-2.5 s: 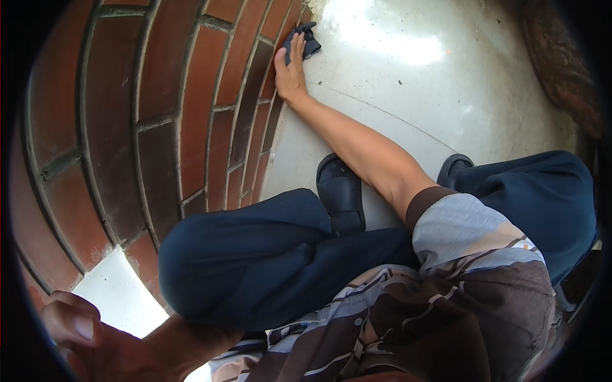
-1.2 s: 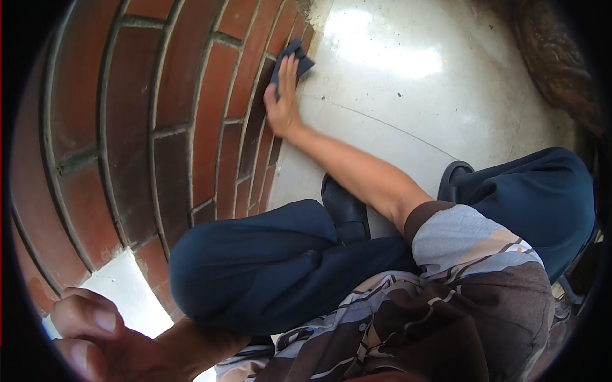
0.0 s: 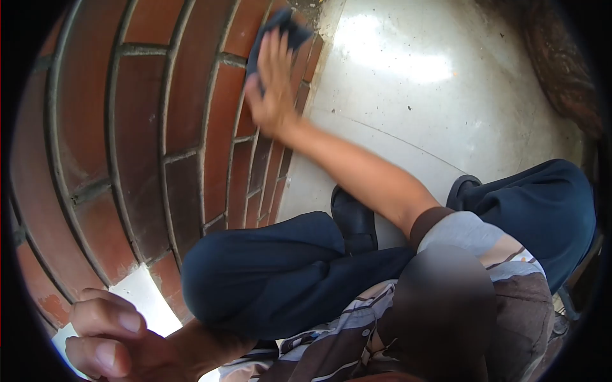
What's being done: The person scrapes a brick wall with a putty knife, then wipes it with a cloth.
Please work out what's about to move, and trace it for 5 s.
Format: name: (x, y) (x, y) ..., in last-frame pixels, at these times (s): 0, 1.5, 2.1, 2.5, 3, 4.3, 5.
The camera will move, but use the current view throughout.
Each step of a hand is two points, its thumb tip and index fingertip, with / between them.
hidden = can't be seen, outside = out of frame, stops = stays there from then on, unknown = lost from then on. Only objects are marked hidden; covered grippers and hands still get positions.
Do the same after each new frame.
dark blue cloth: (276, 43) (183, 145) (180, 158) (149, 212) (99, 97) (75, 122) (290, 94)
right hand: (243, 83)/(265, 37) (209, 184)/(172, 174) (200, 194)/(164, 187) (182, 226)/(147, 245) (128, 175)/(76, 153) (117, 168)/(65, 168) (264, 125)/(287, 90)

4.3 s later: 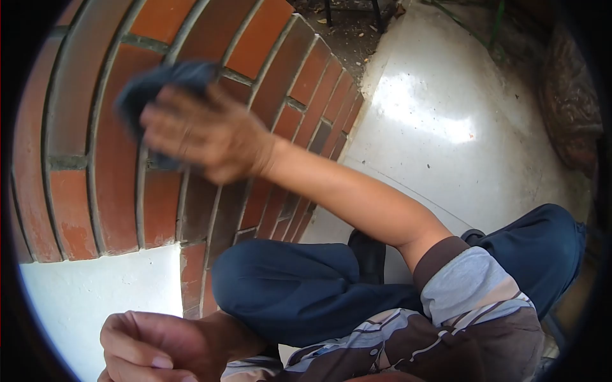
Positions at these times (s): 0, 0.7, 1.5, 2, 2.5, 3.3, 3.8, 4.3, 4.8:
dark blue cloth: (167, 107) (331, 141) (333, 169) (261, 178) (329, 163) (258, 116) (152, 154) (92, 239) (229, 17)
right hand: (189, 157)/(151, 136) (306, 161)/(330, 136) (315, 153)/(329, 158) (264, 216)/(248, 199) (301, 178)/(326, 160) (245, 169)/(231, 131) (184, 195)/(143, 191) (136, 271)/(116, 274) (200, 62)/(213, 7)

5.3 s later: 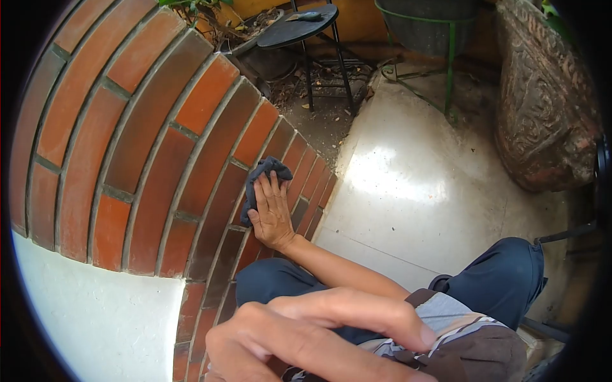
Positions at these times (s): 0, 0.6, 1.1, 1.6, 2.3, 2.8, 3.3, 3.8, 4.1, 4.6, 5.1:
dark blue cloth: (265, 186) (264, 185) (265, 184) (265, 184) (266, 184) (266, 185) (266, 185) (254, 202) (277, 135) (262, 194) (274, 192)
left hand: outside outside outside outside (360, 381)/(385, 371) outside/(381, 368) (312, 345)/(338, 340) (220, 339)/(329, 376) (214, 303)/(254, 320) (231, 250)/(265, 283) (310, 260)/(301, 269)

